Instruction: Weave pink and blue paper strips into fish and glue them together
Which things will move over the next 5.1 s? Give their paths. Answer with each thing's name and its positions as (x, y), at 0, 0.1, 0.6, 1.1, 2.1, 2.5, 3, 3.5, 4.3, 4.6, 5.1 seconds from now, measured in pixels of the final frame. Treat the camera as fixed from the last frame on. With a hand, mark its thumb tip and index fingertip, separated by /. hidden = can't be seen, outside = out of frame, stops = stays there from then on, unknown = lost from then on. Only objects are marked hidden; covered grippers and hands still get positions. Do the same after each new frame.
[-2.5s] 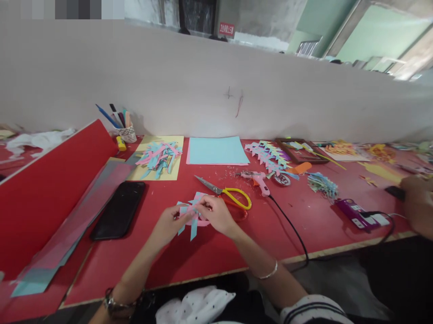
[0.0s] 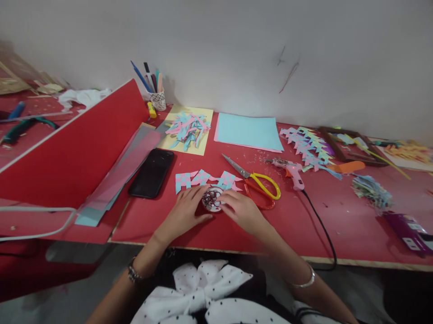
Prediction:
left hand: (209, 213)/(210, 187) (210, 211)/(210, 186) (210, 211)/(208, 187) (211, 212)/(209, 186) (209, 212)/(208, 186) (210, 213)/(209, 188) (213, 207)/(211, 190) (216, 198)/(216, 201) (189, 188)/(184, 194) (186, 189)/(182, 193) (186, 192)/(182, 189)
right hand: (219, 206)/(213, 204) (215, 205)/(211, 199) (217, 198)/(214, 199) (216, 195)/(213, 193) (207, 205)/(203, 201) (208, 201)/(206, 204) (215, 194)/(210, 194) (214, 197)/(209, 197) (219, 198)/(214, 199) (211, 204)/(205, 204) (207, 201)/(204, 206)

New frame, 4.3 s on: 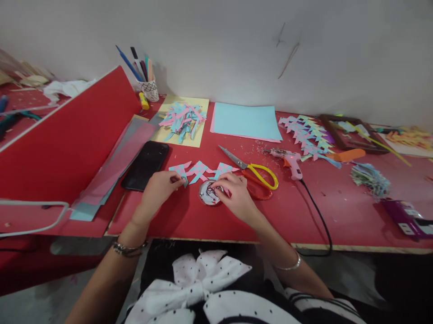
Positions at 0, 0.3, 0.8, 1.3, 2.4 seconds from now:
left hand: (185, 180)/(180, 187) (182, 181)/(178, 186) (181, 185)/(178, 182) (195, 193)/(197, 192) (199, 189)/(201, 196)
right hand: (215, 189)/(210, 191) (207, 195)/(202, 196) (204, 193)/(201, 198) (208, 185)/(206, 189) (217, 184)/(213, 188)

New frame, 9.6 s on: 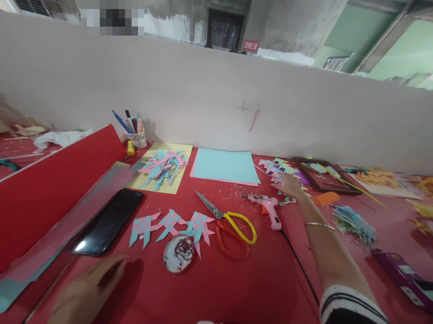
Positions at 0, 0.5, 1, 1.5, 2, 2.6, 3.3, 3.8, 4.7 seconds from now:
right hand: (273, 183)/(278, 175) (274, 171)/(276, 168) (199, 244)/(195, 250) (177, 226)/(173, 230) (167, 210)/(161, 216) (171, 255)/(167, 259) (168, 258)/(165, 264) (167, 248)/(165, 255) (163, 242)/(162, 218)

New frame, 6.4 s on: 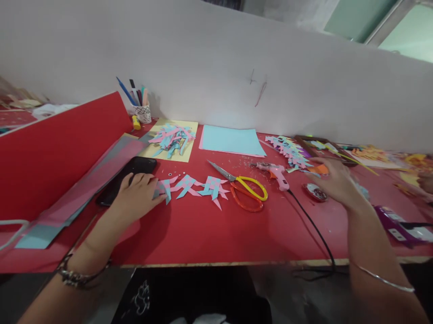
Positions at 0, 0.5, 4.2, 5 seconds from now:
pink and blue woven paper fish: (164, 188) (163, 193) (190, 213) (190, 213)
left hand: (163, 192)/(161, 185) (157, 189)/(156, 188) (172, 172)/(170, 175) (169, 176)/(166, 178)
right hand: (303, 173)/(301, 163) (236, 184)/(232, 184) (244, 193)/(247, 188) (245, 191)/(245, 191)

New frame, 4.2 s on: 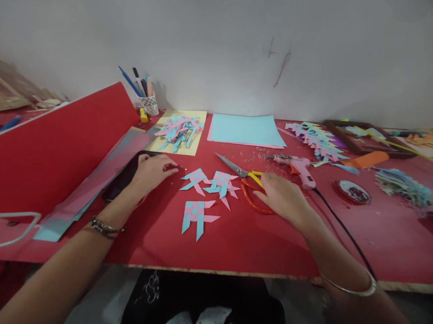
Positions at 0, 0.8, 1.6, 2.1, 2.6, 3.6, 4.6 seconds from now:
pink hot glue gun: (299, 167) (299, 167) (299, 167) (300, 168) (315, 139) (220, 178) (225, 172)
tiny googly eye: hidden hidden (169, 165) (169, 181) (169, 195) (180, 210) (178, 205)
left hand: (178, 166)/(177, 169) (176, 171)/(174, 172) (174, 169)/(172, 171) (169, 182)/(171, 181) (170, 198)/(170, 198) (181, 213)/(186, 212) (179, 206)/(180, 205)
right hand: (259, 191)/(262, 185) (260, 189)/(260, 189) (259, 189)/(260, 189) (301, 179)/(308, 187) (314, 151)/(316, 149) (224, 190)/(231, 178) (228, 188)/(234, 174)

